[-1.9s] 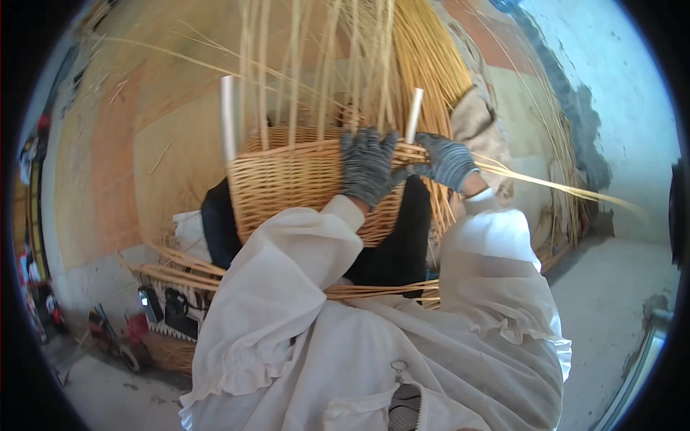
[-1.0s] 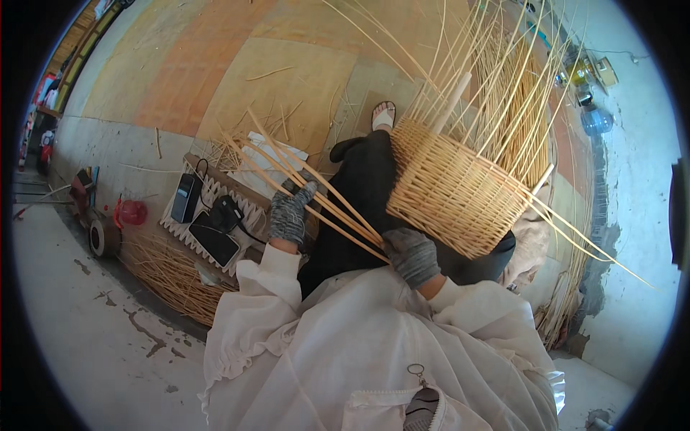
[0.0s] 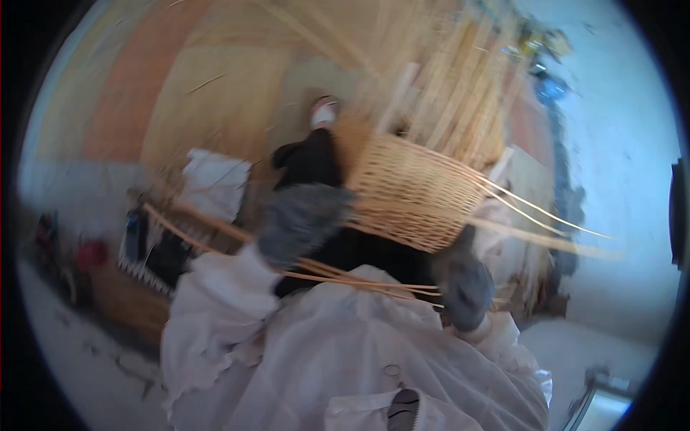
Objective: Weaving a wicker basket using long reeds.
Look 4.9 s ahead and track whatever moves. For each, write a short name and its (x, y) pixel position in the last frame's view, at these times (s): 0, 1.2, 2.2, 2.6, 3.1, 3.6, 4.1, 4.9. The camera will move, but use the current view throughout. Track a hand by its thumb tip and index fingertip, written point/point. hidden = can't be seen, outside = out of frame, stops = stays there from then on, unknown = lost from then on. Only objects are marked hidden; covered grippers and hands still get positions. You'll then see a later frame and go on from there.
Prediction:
wicker basket: (408, 192) (408, 192) (408, 192) (396, 184) (391, 188) (382, 173) (403, 171) (394, 178)
long weaving reed: (431, 215) (270, 193) (476, 237) (478, 150) (447, 182) (396, 203) (480, 177) (475, 154)
left hand: (351, 212)/(351, 202) (239, 223)/(233, 210) (362, 196)/(359, 186) (366, 122)/(371, 119) (370, 129)/(375, 129) (387, 90)/(398, 102) (358, 66)/(394, 103) (382, 154)/(370, 141)
right hand: (440, 283)/(445, 279) (319, 253)/(317, 234) (457, 239)/(443, 216) (419, 127)/(415, 127) (389, 150)/(382, 133) (368, 169)/(367, 149) (474, 168)/(455, 175) (460, 147)/(455, 145)

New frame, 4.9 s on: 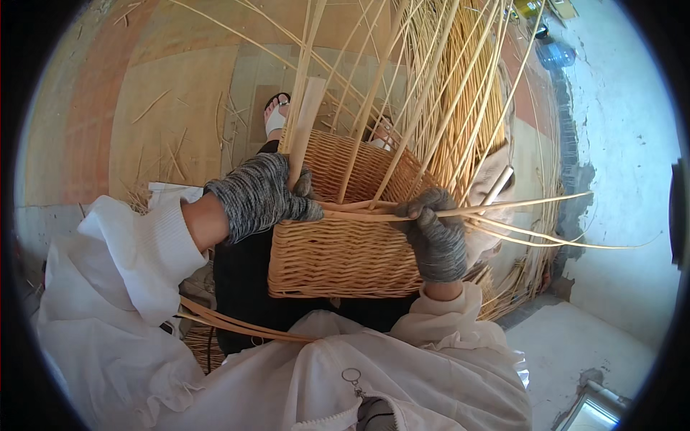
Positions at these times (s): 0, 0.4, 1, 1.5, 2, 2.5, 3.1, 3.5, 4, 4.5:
wicker basket: (345, 226) (339, 228) (332, 227) (351, 244) (378, 217) (364, 245) (360, 228) (373, 230) (367, 225) (375, 236)
long weaving reed: (453, 212) (346, 69) (390, 88) (495, 206) (263, 86) (510, 181) (505, 199) (508, 111) (557, 154) (542, 219)
left hand: (312, 217)/(294, 201) (312, 193)/(292, 190) (316, 184)/(290, 184) (315, 172)/(299, 152) (320, 158)/(313, 152) (373, 97)/(331, 28) (345, 157)/(327, 140) (369, 180)/(349, 172) (354, 163)/(323, 131) (397, 146)/(352, 121)
right hand: (429, 201)/(423, 195) (337, 93)/(338, 53) (399, 43)/(390, 41) (459, 196)/(441, 204) (350, 146)/(350, 144) (434, 164)/(423, 167) (444, 174)/(448, 174) (456, 133)/(464, 108) (522, 153)/(510, 151) (498, 185)/(486, 177)

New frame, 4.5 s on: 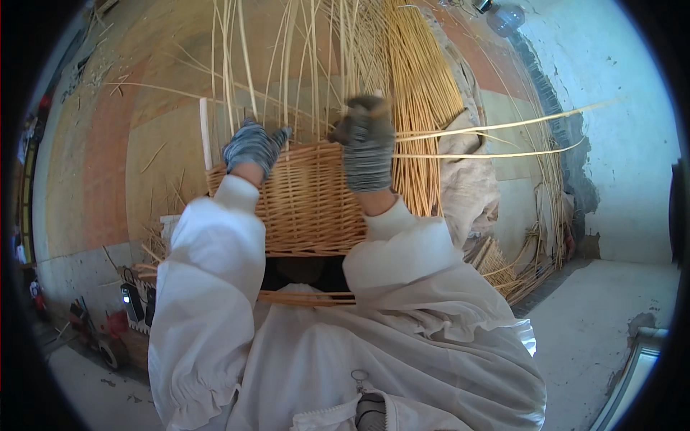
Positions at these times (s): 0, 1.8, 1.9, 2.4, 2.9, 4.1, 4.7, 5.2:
wicker basket: (307, 199) (290, 193) (310, 192) (319, 193) (378, 207) (277, 214) (277, 214) (288, 209)
long weaving reed: (453, 131) (499, 179) (512, 169) hidden hidden hidden hidden hidden
long weaving reed: hidden hidden hidden hidden hidden (281, 292) (375, 256) (463, 171)
left hand: (293, 121)/(265, 118) (353, 166)/(329, 133) (264, 137)/(254, 124) (177, 173)/(211, 159) (233, 177)/(246, 154) (219, 267)/(216, 239) (242, 282)/(243, 269) (286, 191)/(267, 168)
right hand: (374, 113)/(365, 114) (448, 159)/(438, 163) (433, 167)/(420, 173) (421, 180)/(468, 145) (423, 307)/(440, 299) (363, 208)/(366, 194) (386, 251)/(371, 254) (447, 167)/(435, 168)

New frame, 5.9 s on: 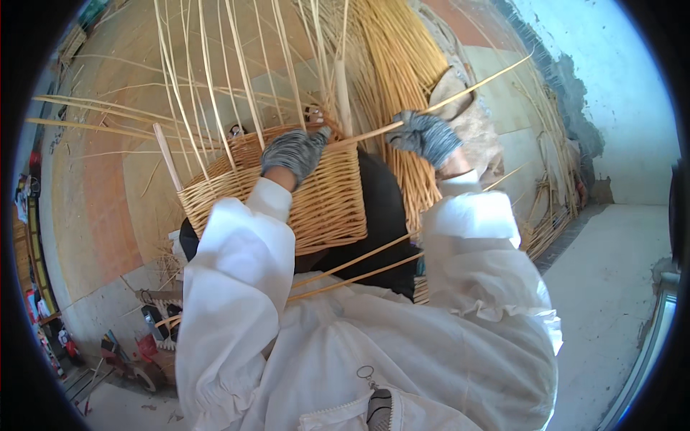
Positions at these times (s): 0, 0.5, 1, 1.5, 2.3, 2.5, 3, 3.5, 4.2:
wicker basket: (291, 194) (278, 186) (283, 189) (293, 191) (277, 209) (278, 203) (293, 203) (341, 236) (294, 171)
long weaving reed: (431, 110) (333, 39) (441, 126) (460, 132) (493, 302) (553, 269) (184, 186) (497, 110) (407, 72)
left hand: (319, 147)/(304, 141) (334, 146)/(319, 155) (366, 182)/(335, 142) (365, 172)/(350, 148) (453, 224)/(449, 198) (480, 205)/(475, 191) (230, 154)/(230, 160) (422, 121)/(421, 108) (361, 174)/(349, 148)
right hand: (410, 118)/(402, 119) (328, 43)/(324, 39) (424, 123)/(417, 134) (411, 130)/(403, 145) (400, 114)/(403, 91) (350, 118)/(358, 118) (343, 157)/(348, 133) (341, 120)/(348, 113) (383, 85)/(377, 83)

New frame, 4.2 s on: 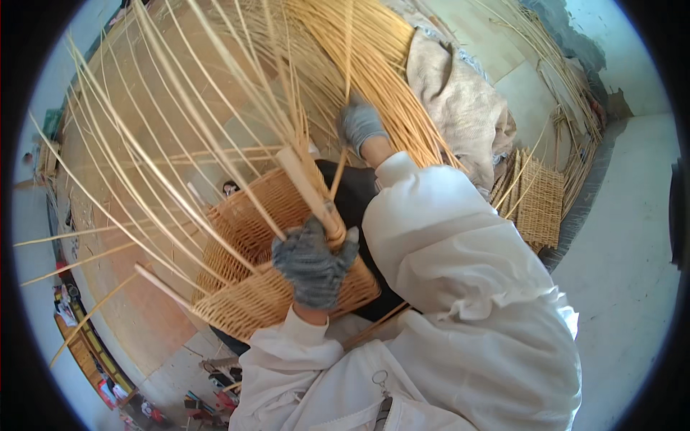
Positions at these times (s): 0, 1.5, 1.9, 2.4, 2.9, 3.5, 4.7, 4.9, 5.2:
wicker basket: (275, 253) (272, 288) (276, 272) (285, 270) (271, 263) (291, 264) (277, 277) (277, 277) (283, 266)
long weaving reed: (348, 86) (261, 56) stops
long weaving reed: hidden (389, 265) (356, 181) (387, 165) (249, 188) (413, 196) (419, 184) stops
long weaving reed: (381, 327) (381, 327) (381, 327) (381, 327) (381, 327) (381, 327) (395, 296) (380, 230) (342, 187)
left hand: (346, 229)/(321, 206) (271, 300)/(246, 280) (258, 271)/(224, 260) (286, 238)/(274, 231) (261, 213)/(262, 220) (294, 221)/(273, 226) (291, 352)/(285, 335) (247, 308)/(233, 293) (225, 279)/(209, 270)
right hand: (341, 96)/(334, 95) (402, 251)/(395, 243) (398, 136)/(385, 137) (392, 143)/(382, 148) (191, 113)/(188, 78) (410, 154)/(411, 160) (454, 369)/(399, 361) (342, 294)/(327, 288) (314, 204)/(307, 205)

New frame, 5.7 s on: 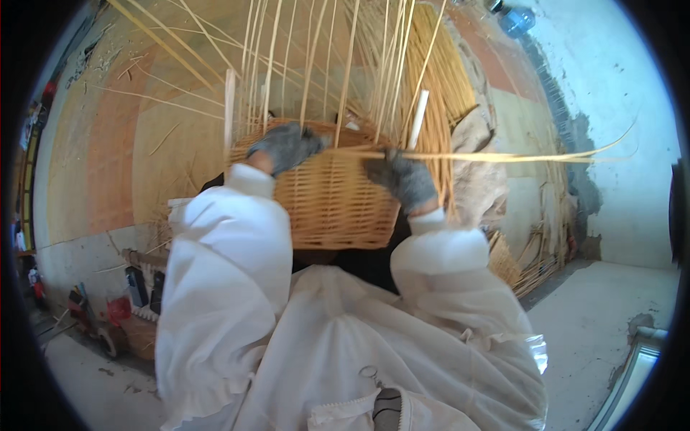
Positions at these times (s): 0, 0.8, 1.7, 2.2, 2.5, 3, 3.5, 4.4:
wicker basket: (323, 189) (322, 189) (325, 173) (334, 175) (337, 181) (338, 193) (327, 182) (371, 183)
long weaving reed: (431, 156) (475, 112) (421, 63) (443, 168) (495, 165) (521, 245) (290, 119) (460, 113)
left hand: (322, 149)/(313, 142) (327, 143)/(305, 152) (393, 139)/(373, 143) (387, 187)/(382, 147) (416, 144)/(400, 142) (487, 204)/(479, 181) (375, 145)/(375, 147) (373, 140)/(370, 113)
right hand: (399, 153)/(386, 152) (453, 108)/(453, 97) (409, 81)/(410, 76) (457, 163)/(455, 166) (482, 149)/(477, 155) (480, 143)/(477, 130) (402, 135)/(402, 139) (402, 145)/(409, 151)

